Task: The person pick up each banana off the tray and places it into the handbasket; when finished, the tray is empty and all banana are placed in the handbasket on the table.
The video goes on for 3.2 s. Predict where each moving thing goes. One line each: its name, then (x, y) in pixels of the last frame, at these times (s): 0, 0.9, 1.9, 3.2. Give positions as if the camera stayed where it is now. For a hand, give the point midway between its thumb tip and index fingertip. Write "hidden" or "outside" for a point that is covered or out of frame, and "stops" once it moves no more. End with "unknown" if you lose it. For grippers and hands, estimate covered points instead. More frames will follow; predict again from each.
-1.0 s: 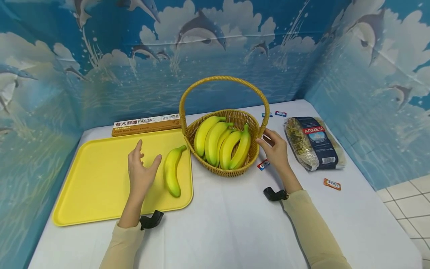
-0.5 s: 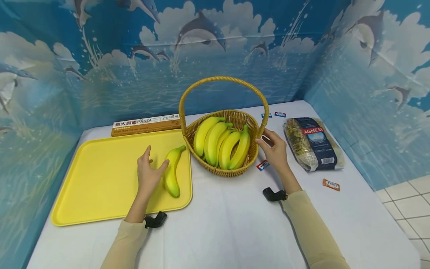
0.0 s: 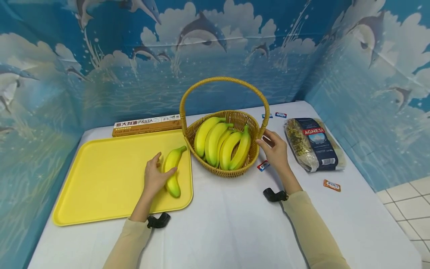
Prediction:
yellow banana: (170, 170) (162, 163) (222, 136) (228, 144)
left hand: (175, 160) (170, 157) (232, 130) (224, 144)

